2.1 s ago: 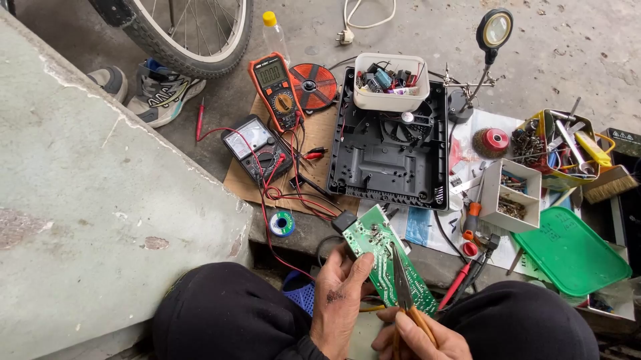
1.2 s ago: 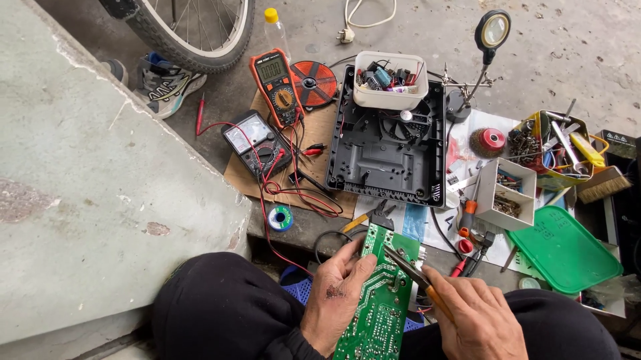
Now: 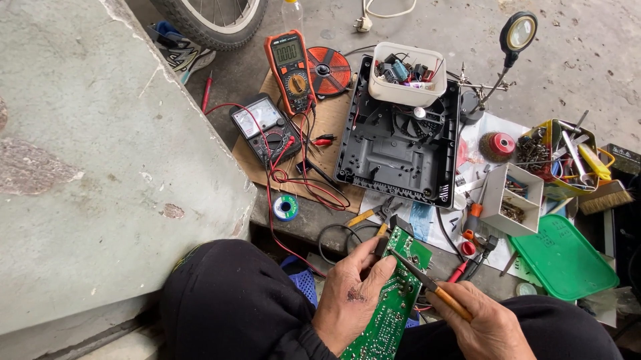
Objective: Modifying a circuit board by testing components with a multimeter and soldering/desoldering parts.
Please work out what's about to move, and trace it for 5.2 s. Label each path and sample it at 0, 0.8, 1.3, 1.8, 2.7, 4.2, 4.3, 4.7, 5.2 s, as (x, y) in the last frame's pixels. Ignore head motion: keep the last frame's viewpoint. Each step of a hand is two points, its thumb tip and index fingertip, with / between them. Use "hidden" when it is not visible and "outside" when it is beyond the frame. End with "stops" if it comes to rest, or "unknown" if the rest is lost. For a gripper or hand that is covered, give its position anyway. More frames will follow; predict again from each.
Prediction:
green and tan circuit board with heatsink: (391, 300) (397, 306) (397, 312) (394, 314) (399, 312) (396, 255) (404, 260) (474, 243) (458, 270)
orange-handled long-nose pliers: (431, 285) (440, 293) (470, 259) (456, 263) (467, 260) (429, 242) stops
left hand: (389, 264)/(394, 245) (396, 273)/(402, 252) (397, 271)/(400, 252) (393, 269)/(394, 255) (384, 260)/(401, 261) (380, 235)/(377, 215) (397, 239)/(389, 209) (477, 282)/(487, 216) (473, 342)/(467, 261)
right hand: (434, 312)/(430, 292) (450, 310)/(438, 322) (455, 280)/(449, 272) (445, 288)/(442, 278) (457, 279)/(448, 278) unknown

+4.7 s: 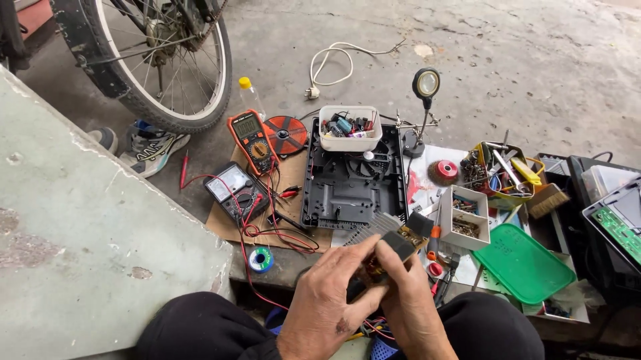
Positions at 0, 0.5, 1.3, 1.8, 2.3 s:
green and tan circuit board with heatsink: (381, 262) (373, 287) (364, 272) (385, 289) (387, 286)
left hand: (379, 294)/(376, 237) (382, 349)/(371, 278) (371, 235)/(372, 237) (403, 246)/(398, 248) (389, 233)/(403, 232)
right hand: (386, 248)/(372, 245) (429, 239)/(394, 226) (431, 332)/(413, 327) outside/(483, 357) outside

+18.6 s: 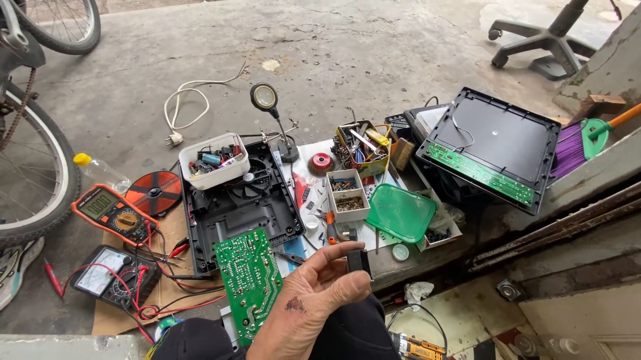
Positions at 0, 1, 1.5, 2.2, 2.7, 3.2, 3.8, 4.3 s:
green and tan circuit board with heatsink: (249, 283) (249, 283) (240, 281) (220, 282) (237, 307) (273, 319) (255, 321) (248, 319)
black box capacitor: (359, 264) (197, 274) (212, 258) (172, 285) (205, 314) (226, 325) (223, 331) (221, 332)
left hand: (363, 282)/(362, 249) (188, 276)/(197, 259) (196, 264)/(213, 250) (173, 305)/(184, 267) (216, 340)/(204, 296) (235, 351)/(215, 314) (231, 354)/(212, 320) (226, 354)/(209, 323)

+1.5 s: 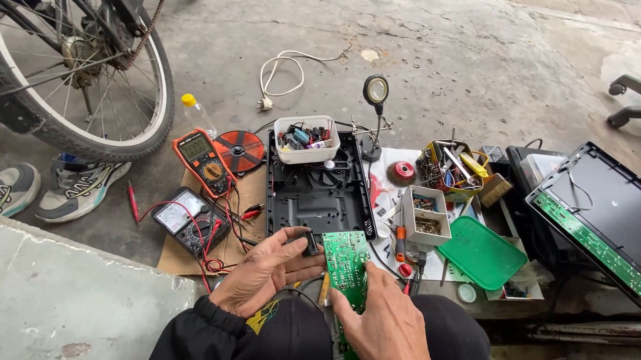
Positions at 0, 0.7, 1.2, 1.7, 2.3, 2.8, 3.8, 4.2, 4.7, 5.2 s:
green and tan circuit board with heatsink: (350, 280) (362, 284) (362, 311) (339, 317) (339, 319) (341, 318) (342, 320) (340, 323) (333, 327) (332, 327)
black box capacitor: (311, 243) (298, 266) (304, 299) (317, 314) (304, 316) (300, 316) (299, 317) (302, 321) (306, 323) (308, 323)
left hand: (299, 244)/(309, 234) (301, 287)/(307, 250) (312, 329)/(304, 280) (323, 344)/(307, 300) (311, 342)/(294, 301) (304, 340)/(289, 302) (305, 342)/(289, 306) (306, 348)/(292, 310) (309, 350)/(297, 311) (311, 350)/(298, 309)
right hand: (335, 296)/(374, 269) (388, 289)/(350, 258) (372, 320)/(350, 282) (373, 321)/(353, 305) (361, 318)/(328, 310) (358, 314)/(322, 309) (353, 318)/(316, 310) (355, 323)/(315, 309) (348, 331)/(318, 322) (354, 342)/(323, 319)

